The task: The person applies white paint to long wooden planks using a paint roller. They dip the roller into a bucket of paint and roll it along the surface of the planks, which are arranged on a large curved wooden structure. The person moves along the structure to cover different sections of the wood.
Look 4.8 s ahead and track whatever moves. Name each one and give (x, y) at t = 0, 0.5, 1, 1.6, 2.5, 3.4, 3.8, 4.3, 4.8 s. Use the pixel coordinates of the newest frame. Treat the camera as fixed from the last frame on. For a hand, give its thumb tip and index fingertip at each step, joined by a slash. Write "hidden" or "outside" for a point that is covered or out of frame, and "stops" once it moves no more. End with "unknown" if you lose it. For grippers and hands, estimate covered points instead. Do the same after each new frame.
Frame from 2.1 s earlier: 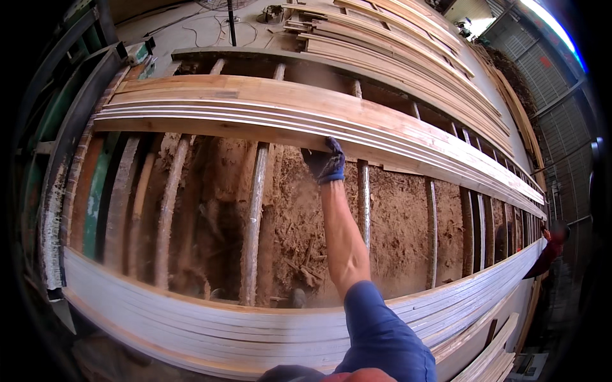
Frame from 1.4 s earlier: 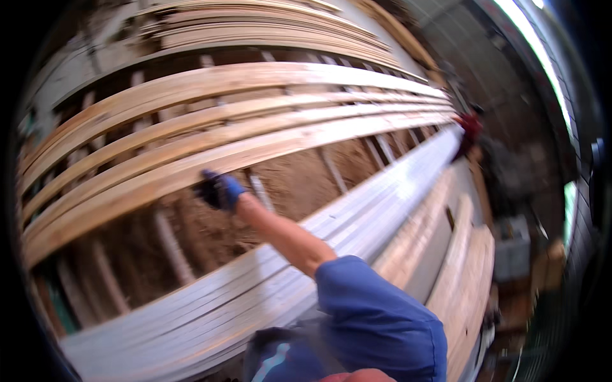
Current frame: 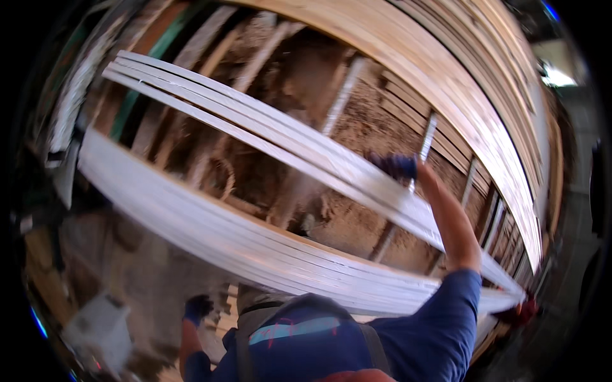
bunch of long white-edged wooden planks: (320, 158) (366, 157) (381, 133) (387, 98) (377, 109) (318, 109) (419, 164) stops
single long wooden plank: hidden (319, 228) (319, 228) (307, 230) (309, 219) (259, 195) (259, 195) hidden hidden
bunch of long white-edged wooden planks: (282, 260) (282, 260) (282, 260) (282, 260) (282, 260) (282, 260) (282, 260) (261, 261) (271, 212)
left hand: (201, 295)/(206, 295) (192, 276)/(198, 278) (174, 274)/(182, 281) (269, 214)/(254, 199) (267, 209)/(267, 186) (221, 303)/(225, 297) (233, 284)/(243, 286) (236, 281)/(246, 282) (267, 249)/(274, 249)
right hand: (384, 161)/(375, 163) (373, 207)/(371, 210) (393, 158)/(385, 159) (404, 120)/(395, 109) (399, 143)/(392, 139) (388, 175)/(383, 175) (383, 161)/(379, 157) (347, 230)/(346, 232) (368, 216)/(363, 212)

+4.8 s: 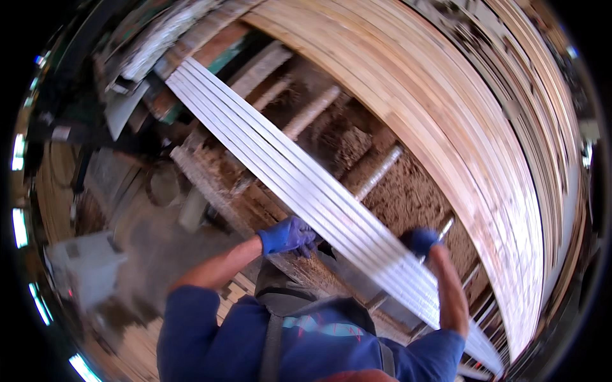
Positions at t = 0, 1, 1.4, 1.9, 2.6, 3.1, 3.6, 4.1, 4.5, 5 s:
bunch of long white-edged wooden planks: (325, 205) (434, 234) (420, 250) (405, 279) (427, 259) (367, 204) (254, 109) stops
flat paint-stained metal bar: hidden hidden hidden hidden hidden hidden hidden (123, 103) (156, 80) (173, 88)
left hand: (315, 235)/(318, 238) (309, 127)/(324, 127) (298, 147)/(314, 146) (262, 200)/(281, 197) (288, 165)/(312, 181) (344, 195)/(346, 208) (277, 233)/(293, 232) (168, 261)/(174, 254) (201, 296)/(208, 292) (166, 252)/(173, 250)
right hand: (408, 235)/(403, 232) (460, 286)/(458, 262) (450, 296)/(446, 274) (411, 315)/(405, 304) (429, 295)/(419, 288) (421, 297)/(413, 301) (361, 253)/(358, 246) (179, 169)/(179, 151) (166, 86)/(168, 68) (169, 82)/(172, 76)

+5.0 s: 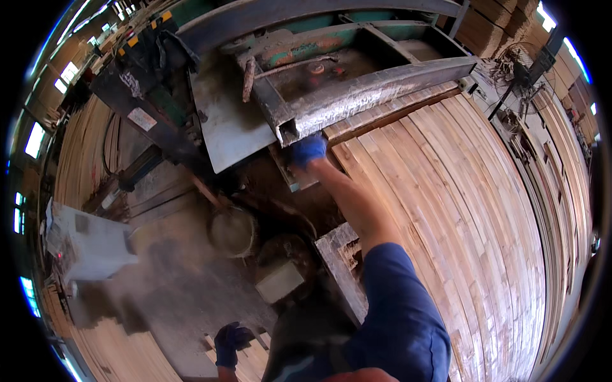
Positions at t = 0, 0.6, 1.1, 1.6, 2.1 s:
left hand: (231, 327)/(238, 326) (168, 84)/(157, 56) (164, 24)/(157, 13) (211, 49)/(207, 32) (236, 299)/(237, 297)
right hand: (298, 152)/(301, 145) (385, 267)/(395, 265) (413, 337)/(424, 334) (429, 349)/(433, 350) (436, 302)/(440, 305)

